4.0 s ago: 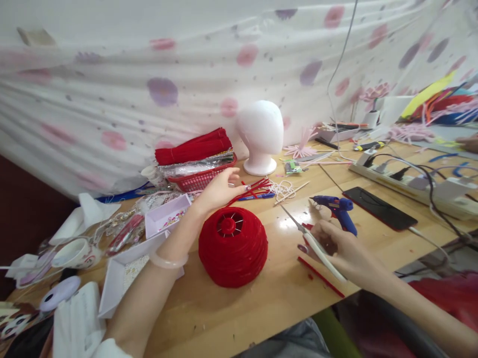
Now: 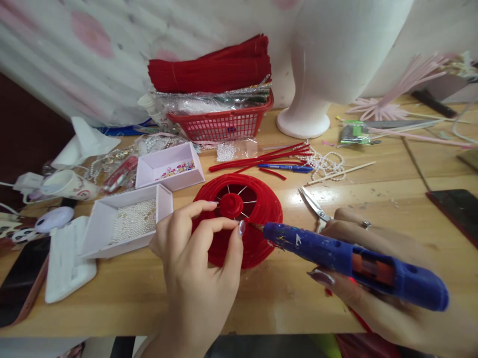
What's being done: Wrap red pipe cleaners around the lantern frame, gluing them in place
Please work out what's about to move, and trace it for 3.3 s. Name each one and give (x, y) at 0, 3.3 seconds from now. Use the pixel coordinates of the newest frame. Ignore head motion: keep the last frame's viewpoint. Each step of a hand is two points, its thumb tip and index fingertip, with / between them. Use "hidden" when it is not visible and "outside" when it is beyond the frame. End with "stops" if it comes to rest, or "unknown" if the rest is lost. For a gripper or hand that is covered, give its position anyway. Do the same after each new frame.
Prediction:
blue hot glue gun: (355, 263) (392, 209)
right hand: (311, 264)/(333, 269) (319, 234)/(323, 213)

